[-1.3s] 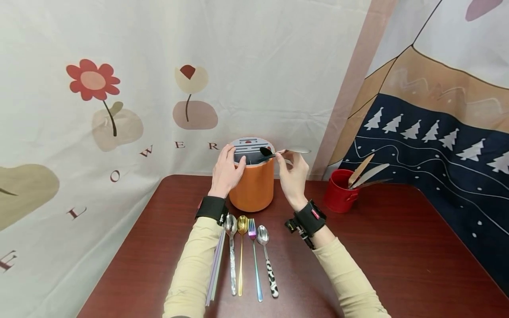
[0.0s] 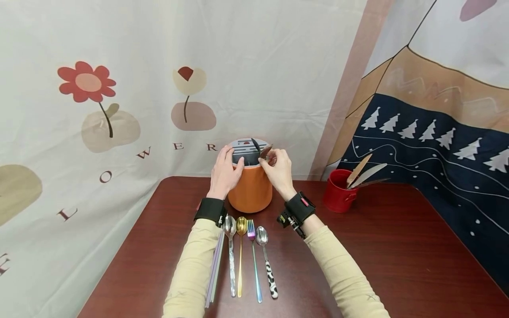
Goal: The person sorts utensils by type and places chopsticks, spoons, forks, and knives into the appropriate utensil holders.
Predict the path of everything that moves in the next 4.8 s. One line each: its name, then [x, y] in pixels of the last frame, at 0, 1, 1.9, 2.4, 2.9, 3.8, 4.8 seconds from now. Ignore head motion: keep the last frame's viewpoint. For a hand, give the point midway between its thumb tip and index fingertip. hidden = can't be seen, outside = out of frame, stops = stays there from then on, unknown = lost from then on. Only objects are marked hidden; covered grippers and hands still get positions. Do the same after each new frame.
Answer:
spoon with cow-print handle: [266, 261] [266, 261] [266, 261] [266, 261] [267, 261] [268, 259] [269, 227]
right hand: [265, 158] [268, 169] [264, 234] [265, 252] [265, 255] [268, 254] [272, 220]

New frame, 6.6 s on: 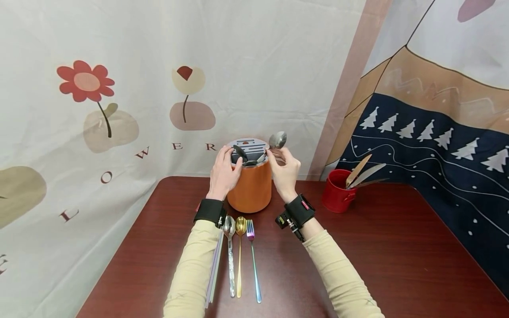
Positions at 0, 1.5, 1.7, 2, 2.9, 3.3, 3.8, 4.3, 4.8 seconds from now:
spoon with cow-print handle: [271, 150] [242, 156] stops
iridescent rainbow fork: [254, 260] [254, 260] [254, 260] [254, 260] [254, 260] [254, 260] [254, 260] [253, 256] [256, 240]
right hand: [271, 149] [264, 170] [263, 179] [257, 199] [251, 242] [252, 254] [253, 255] [254, 252] [258, 233]

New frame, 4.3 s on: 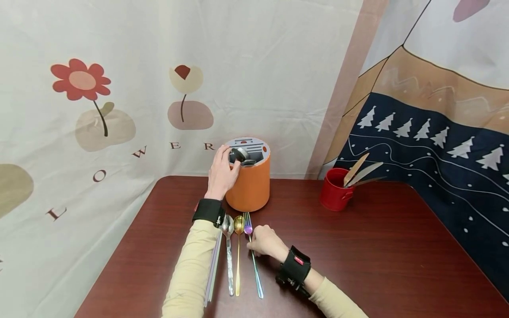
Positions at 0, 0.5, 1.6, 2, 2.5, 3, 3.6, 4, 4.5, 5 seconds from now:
iridescent rainbow fork: [253, 255] [256, 239] [278, 170] [288, 152] [301, 143] [279, 147] [265, 154] [256, 153] [253, 156] [253, 156]
right hand: [254, 252] [257, 233] [281, 168] [290, 151] [304, 141] [282, 146] [263, 154] [258, 161] [259, 165] [257, 186]

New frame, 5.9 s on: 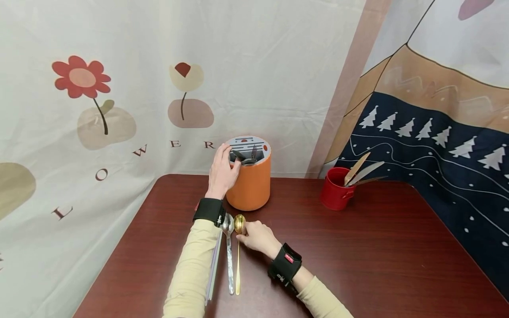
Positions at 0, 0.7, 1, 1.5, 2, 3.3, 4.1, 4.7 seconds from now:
gold spoon: [239, 254] [241, 253] [247, 253] [254, 251] [261, 242] [277, 193] [309, 173] [278, 157]
right hand: [241, 239] [242, 245] [246, 244] [253, 243] [258, 235] [279, 191] [306, 172] [281, 153]

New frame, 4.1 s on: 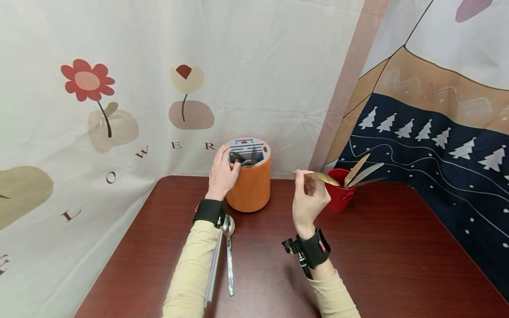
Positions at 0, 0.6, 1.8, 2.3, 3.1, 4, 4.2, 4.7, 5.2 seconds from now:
gold spoon: [305, 173] [275, 157] [258, 154] stops
right hand: [301, 172] [278, 153] [260, 162] [261, 161] [252, 187] [228, 236] [227, 243] [229, 250] [233, 251]

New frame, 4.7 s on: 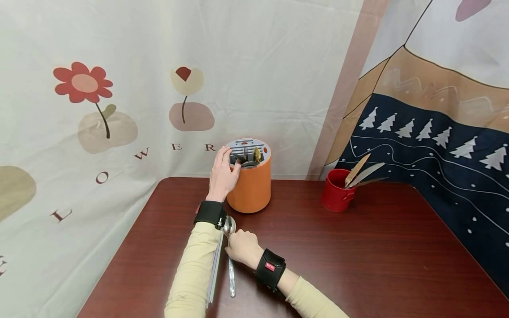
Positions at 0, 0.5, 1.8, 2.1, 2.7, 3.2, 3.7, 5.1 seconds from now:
large silver spoon with marbled handle: [231, 256] [236, 255] [248, 247] [249, 242] [253, 225] [263, 208] [274, 195] [299, 155]
right hand: [231, 253] [235, 254] [247, 246] [250, 241] [255, 221] [263, 207] [277, 195] [296, 156]

